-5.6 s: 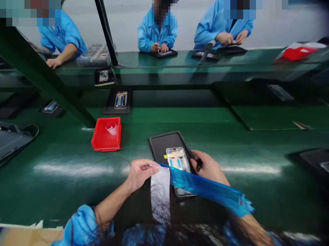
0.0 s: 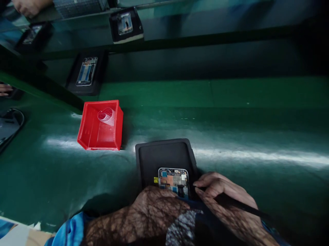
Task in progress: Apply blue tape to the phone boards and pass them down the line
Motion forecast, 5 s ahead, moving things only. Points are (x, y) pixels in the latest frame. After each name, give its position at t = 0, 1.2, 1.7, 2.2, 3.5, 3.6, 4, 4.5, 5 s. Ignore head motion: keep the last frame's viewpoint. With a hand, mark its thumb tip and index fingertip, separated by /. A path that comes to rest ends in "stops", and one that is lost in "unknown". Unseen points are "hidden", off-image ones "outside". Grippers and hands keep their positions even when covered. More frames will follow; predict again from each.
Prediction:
black tweezers: (234, 204) hidden (253, 244) (255, 244) (230, 186) (230, 186) (228, 186) (227, 193) (226, 194)

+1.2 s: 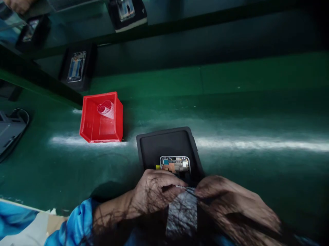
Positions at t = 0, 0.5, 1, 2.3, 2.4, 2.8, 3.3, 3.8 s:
black tweezers: hidden (251, 219) (251, 218) (229, 169) (230, 169) (228, 169) (227, 176) (225, 176)

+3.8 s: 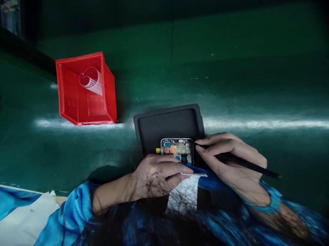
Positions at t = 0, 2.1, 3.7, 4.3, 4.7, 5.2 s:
blue and white tape strips: (185, 188) (178, 218) hidden (177, 189) (178, 187) (184, 213)
black tweezers: (237, 160) (196, 147) (267, 193) (328, 152) outside (209, 149)
black tray with phone board: (170, 142) (175, 91) outside stops
black tray with phone board: hidden hidden outside outside outside (173, 154)
left hand: (187, 178)/(194, 173) (183, 209)/(184, 194) unknown
right hand: (199, 149)/(206, 158) (189, 123)/(184, 115) (234, 181)/(227, 169) (319, 136)/(293, 131) outside (202, 149)/(202, 131)

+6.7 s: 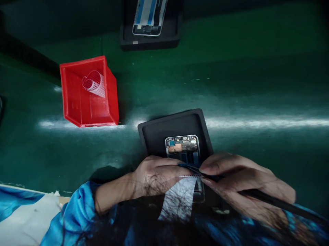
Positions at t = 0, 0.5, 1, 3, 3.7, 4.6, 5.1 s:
blue and white tape strips: (181, 191) (181, 191) (181, 190) (180, 189) (181, 186) stops
black tweezers: (254, 195) (251, 195) (254, 202) (253, 199) (265, 152) (257, 152) (256, 153)
right hand: (209, 182)/(221, 191) (211, 184)/(222, 193) (206, 190)/(220, 200) (203, 185)/(221, 197) (221, 150)/(242, 159) (214, 147)/(231, 156) (215, 148)/(230, 158)

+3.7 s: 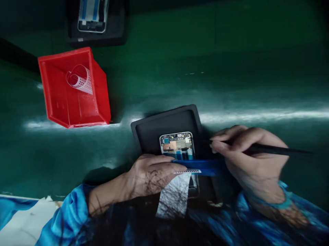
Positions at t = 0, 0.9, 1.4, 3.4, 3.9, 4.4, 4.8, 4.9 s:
black tweezers: (257, 148) (249, 148) (248, 149) (264, 209) (255, 179) (248, 156) (243, 141) (242, 140)
right hand: (215, 148)/(235, 156) (208, 144)/(225, 153) (209, 145)/(224, 155) (212, 195)/(225, 203) unknown

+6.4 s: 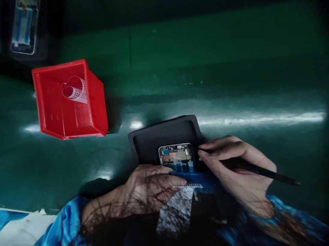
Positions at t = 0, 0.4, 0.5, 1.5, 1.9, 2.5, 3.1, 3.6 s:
blue and white tape strips: (179, 200) (179, 200) (179, 202) (168, 244) (168, 223) (167, 203) (174, 230) (172, 239)
black tweezers: (246, 166) (240, 174) (239, 173) (199, 121) (186, 105) (285, 84) (263, 119) (278, 158)
black tray with phone board: (169, 153) (169, 153) (169, 153) (168, 93) (168, 48) outside stops
black tray with phone board: hidden hidden hidden outside outside outside (258, 169) (175, 186)
left hand: (178, 191)/(184, 184) (178, 191)/(183, 184) (178, 192)/(184, 184) (174, 218)/(180, 208) unknown
right hand: (202, 154)/(211, 162) (200, 160)/(204, 166) (200, 159)/(206, 165) unknown

